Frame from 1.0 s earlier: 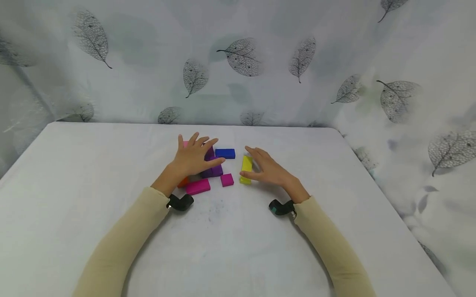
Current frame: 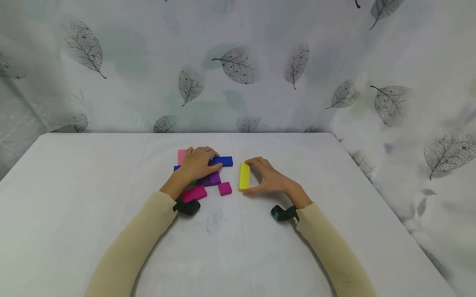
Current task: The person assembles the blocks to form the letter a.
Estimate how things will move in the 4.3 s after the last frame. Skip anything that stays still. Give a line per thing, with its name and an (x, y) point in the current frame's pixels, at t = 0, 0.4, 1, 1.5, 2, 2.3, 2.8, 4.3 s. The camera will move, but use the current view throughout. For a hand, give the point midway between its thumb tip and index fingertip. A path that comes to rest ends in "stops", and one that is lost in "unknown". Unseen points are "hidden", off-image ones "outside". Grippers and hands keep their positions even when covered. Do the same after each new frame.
right hand: (246, 177) (247, 175) (247, 174) (247, 173) (247, 170) (245, 169) (245, 170) (242, 160)

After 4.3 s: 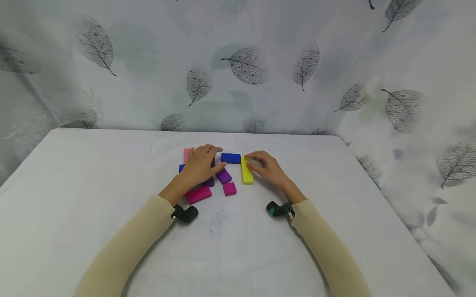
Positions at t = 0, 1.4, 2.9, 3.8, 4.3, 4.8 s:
bright purple rectangular block: (223, 174) (220, 173) (216, 173) (209, 173) (209, 169) (210, 165)
left hand: (226, 157) (226, 172) (222, 172) (216, 174) (216, 169) (212, 167)

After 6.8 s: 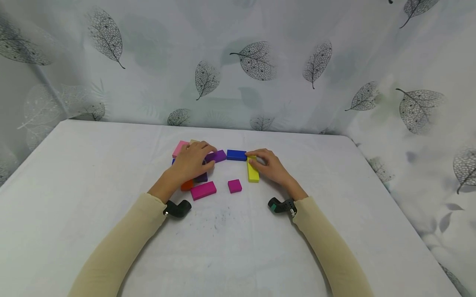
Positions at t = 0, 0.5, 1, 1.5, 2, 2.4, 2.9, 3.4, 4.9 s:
small magenta square block: (234, 186) (234, 186) (234, 186) (235, 185) (235, 185) (238, 186) (245, 185) (251, 185) (254, 186)
left hand: (218, 157) (226, 160) (235, 175) (236, 186) (235, 187) (239, 187) (246, 187) (250, 187) (253, 186)

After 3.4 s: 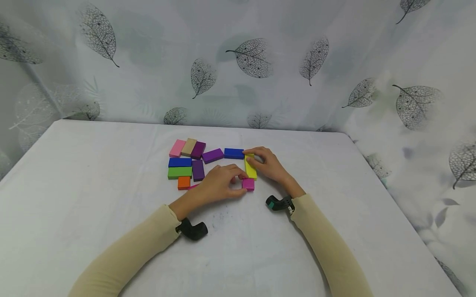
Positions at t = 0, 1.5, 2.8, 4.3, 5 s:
long magenta block: (196, 186) (196, 186) hidden (205, 195) (204, 194)
left hand: (248, 185) (251, 185) (239, 184) (211, 191) (208, 191)

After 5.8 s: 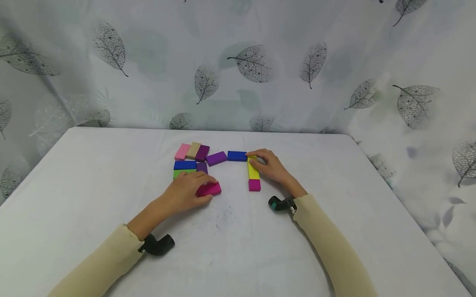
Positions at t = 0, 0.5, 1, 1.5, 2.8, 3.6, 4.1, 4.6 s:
long magenta block: (209, 190) (217, 189) (224, 188) (231, 186) (238, 185) stops
left hand: (215, 190) (223, 190) (230, 190) (238, 188) (245, 186) (245, 186) (244, 185) (238, 179)

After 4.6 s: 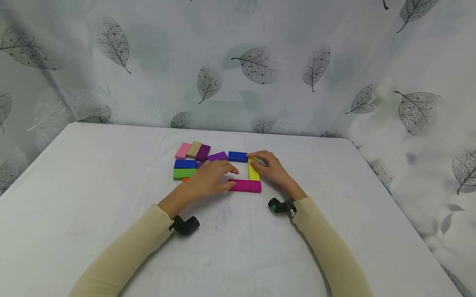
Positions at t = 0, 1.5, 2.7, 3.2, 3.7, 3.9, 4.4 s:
dark purple rectangular block: (201, 165) (201, 165) (203, 171) (204, 170) (208, 175) (211, 179) (213, 181)
left hand: (239, 180) (213, 173) (208, 174) (209, 173) (214, 177) (217, 181) (220, 184)

